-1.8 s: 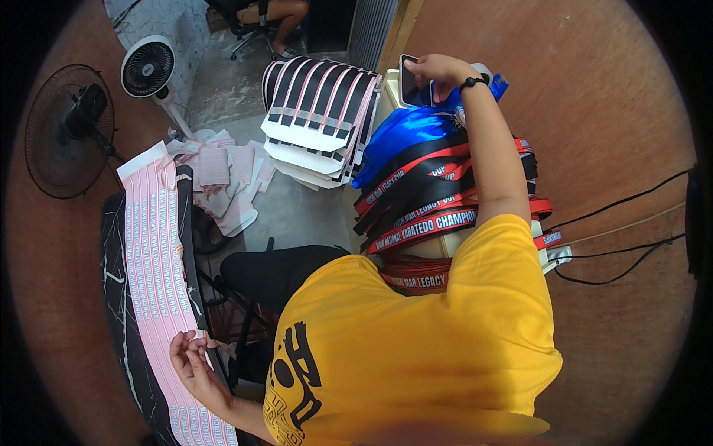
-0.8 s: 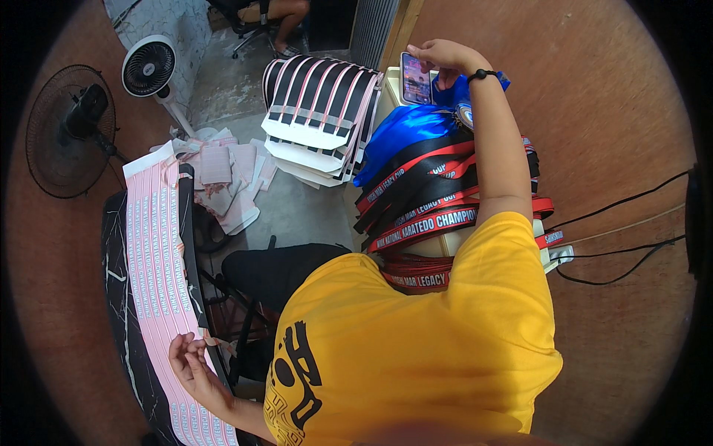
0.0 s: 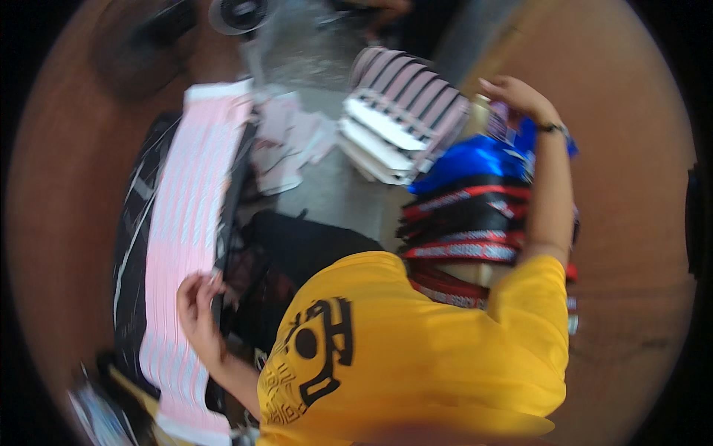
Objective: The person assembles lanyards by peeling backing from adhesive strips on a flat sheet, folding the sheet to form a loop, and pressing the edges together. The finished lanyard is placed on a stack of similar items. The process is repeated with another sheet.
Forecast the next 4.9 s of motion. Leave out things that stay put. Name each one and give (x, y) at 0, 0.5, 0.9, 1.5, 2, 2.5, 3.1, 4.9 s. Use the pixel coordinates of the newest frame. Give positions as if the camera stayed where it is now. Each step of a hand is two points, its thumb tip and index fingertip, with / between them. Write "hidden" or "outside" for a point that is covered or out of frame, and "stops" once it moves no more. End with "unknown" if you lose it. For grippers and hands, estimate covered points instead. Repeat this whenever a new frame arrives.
pink printed transfer paper sheet: (185, 245) (182, 262) (196, 262) (181, 233) (190, 268) (177, 233) (204, 207) (233, 91)
left hand: (199, 290)/(195, 274) (191, 357)/(174, 355) (206, 330)/(188, 332) (182, 316)/(164, 319) (181, 367)/(181, 367) (155, 324)/(142, 313) (202, 229)/(183, 224) (186, 255)/(169, 249)
right hand: (477, 81)/(486, 97) (269, 91)/(281, 85) (253, 62)/(257, 65) (109, 237)/(86, 229) (215, 369)/(189, 363) (166, 260)/(160, 252) (198, 178)/(192, 149) (275, 152)/(280, 152)

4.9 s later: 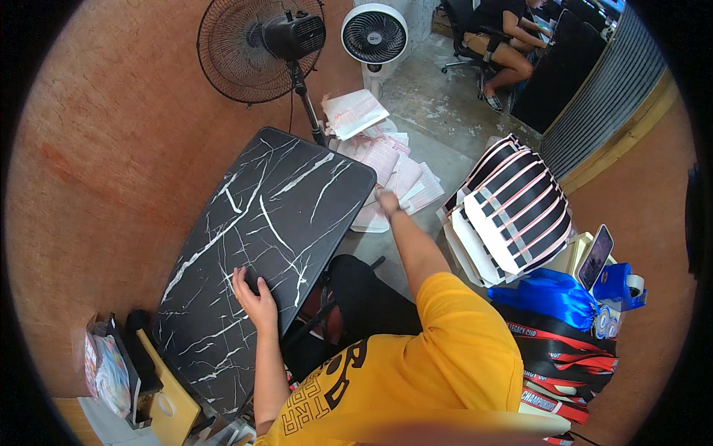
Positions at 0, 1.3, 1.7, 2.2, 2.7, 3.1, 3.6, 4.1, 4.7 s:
paper sheet with black lanyard strips: (518, 206) (526, 207) (537, 230) (305, 256) (279, 277) (282, 270) (288, 267) (254, 306) (248, 314)
left hand: (258, 281)/(243, 270) (265, 278)/(257, 264) (266, 275)/(256, 262) (191, 341)/(210, 317) (204, 374)/(201, 359) (203, 360)/(196, 356) (208, 370)/(193, 361) (217, 389)/(202, 382) (225, 396)/(213, 389)
right hand: (374, 196)/(378, 197) (481, 214)/(490, 195) (506, 151)/(510, 112) (196, 310)/(162, 277) (214, 366)/(190, 344) (212, 361)/(199, 347) (239, 300)/(228, 294) (278, 225)/(284, 198) (213, 370)/(206, 359)

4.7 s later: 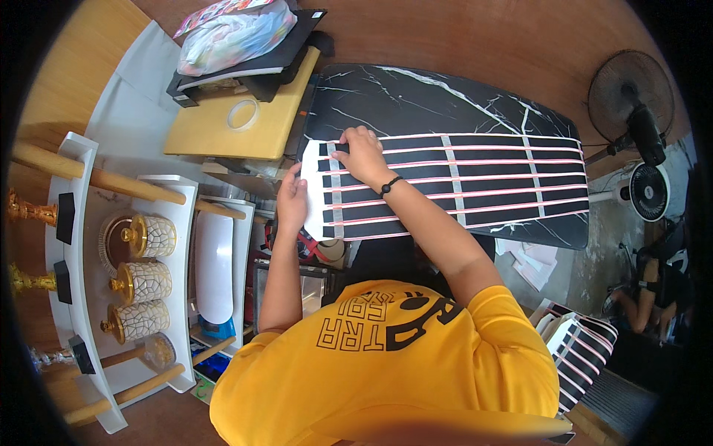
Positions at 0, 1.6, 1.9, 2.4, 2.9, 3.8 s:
black and red lanyard strip: (457, 142) (457, 142) (448, 140) (431, 133) stops
strip of tape: (335, 190) (334, 195) (334, 192) (334, 197) (334, 192) (323, 181)
left hand: (304, 181)/(303, 163) (324, 135)/(320, 125) (326, 151)/(326, 130) (312, 108)/(320, 89) (324, 149)/(328, 139) (305, 197)/(304, 193)
right hand: (335, 156)/(343, 142) (332, 156)/(337, 152) (336, 154)/(339, 138) (336, 170)/(344, 117) (344, 158)/(344, 147) (323, 158)/(334, 158)

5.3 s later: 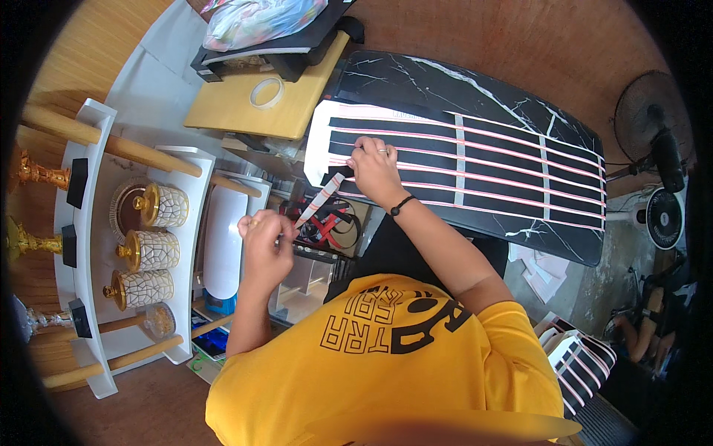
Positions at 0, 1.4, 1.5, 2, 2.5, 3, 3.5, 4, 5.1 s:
black and red lanyard strip: (446, 117) (446, 117) (446, 117) (458, 120) (469, 118) (471, 118) (471, 118) (471, 119) (474, 112)
strip of tape: (319, 201) (335, 206) (339, 183) stops
left hand: (288, 231)/(287, 235) (329, 218)/(338, 221) (315, 207)/(322, 210) (413, 99)/(414, 90) (455, 115)/(458, 107) (452, 115)/(458, 99) (453, 107)/(458, 98) (439, 114)/(444, 110) (451, 136)/(441, 114)
right hand: (349, 162)/(356, 161) (354, 151)/(356, 151) (370, 141)/(369, 138) (455, 124)/(464, 116) (453, 128)/(462, 118) (450, 123)/(463, 119) (455, 123)/(462, 123) (460, 126)/(462, 117) (464, 115)/(465, 111)

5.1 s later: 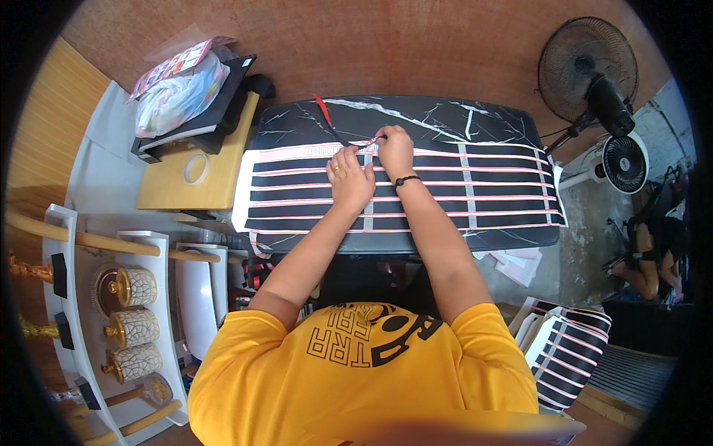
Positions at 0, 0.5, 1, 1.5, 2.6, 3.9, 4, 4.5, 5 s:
paper sheet with black lanyard strips: (390, 190) (390, 189) (391, 188) (391, 183) (387, 184) (384, 182) (384, 181) (398, 195) (360, 193)
strip of tape: (369, 192) (369, 192) (368, 189) (366, 182) (341, 205) (337, 256) (331, 252) (357, 255) (357, 255)
left hand: (369, 166)/(354, 148) (370, 162)/(364, 151) (369, 154)/(363, 148) (353, 181)/(349, 176) (324, 222)/(322, 218) (301, 299)/(312, 296) (276, 288)/(287, 282) (248, 229)/(242, 232) (176, 235)/(173, 238)
right hand: (378, 141)/(378, 137) (377, 133)/(380, 125) (376, 155)/(376, 151) (378, 152)/(378, 152) (359, 185)/(362, 182) (365, 202)/(370, 199) (365, 203)/(371, 200) (395, 219)/(405, 217) (326, 227)/(330, 223)

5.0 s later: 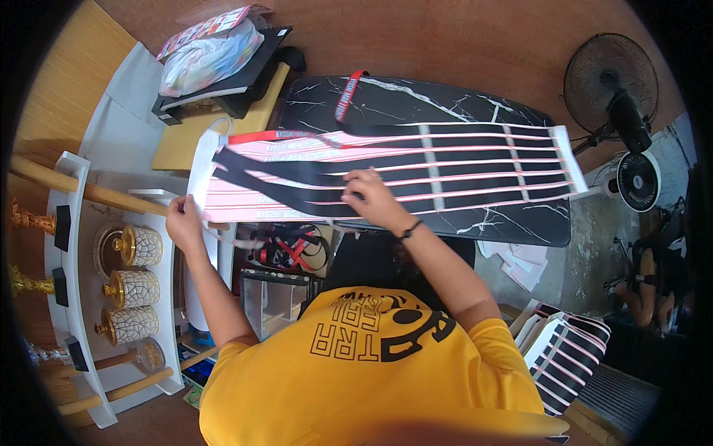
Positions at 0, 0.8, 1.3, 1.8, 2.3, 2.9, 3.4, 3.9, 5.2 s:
paper sheet with black lanyard strips: (384, 171) (402, 173) (402, 172) (403, 174) (406, 170) (409, 169) (409, 169) (395, 160) (407, 159)
black and red lanyard strip: (373, 130) (372, 123) (373, 123) (373, 123) (377, 119) (402, 96) (413, 100) stops
left hand: (191, 195)/(187, 199) (406, 119)/(407, 115) (406, 120)/(409, 114) (410, 122)/(409, 108) (413, 117)/(414, 105) (407, 99)/(408, 96) (411, 128)/(411, 124) (424, 126)/(423, 124) (403, 175)/(402, 176)
right hand: (347, 200)/(351, 197) (415, 132)/(421, 121) (414, 134)/(419, 123) (410, 130)/(421, 125) (425, 131)/(427, 125) (417, 138)/(434, 102) (426, 138)/(428, 125) (434, 140)/(436, 128) (433, 139)/(435, 138)

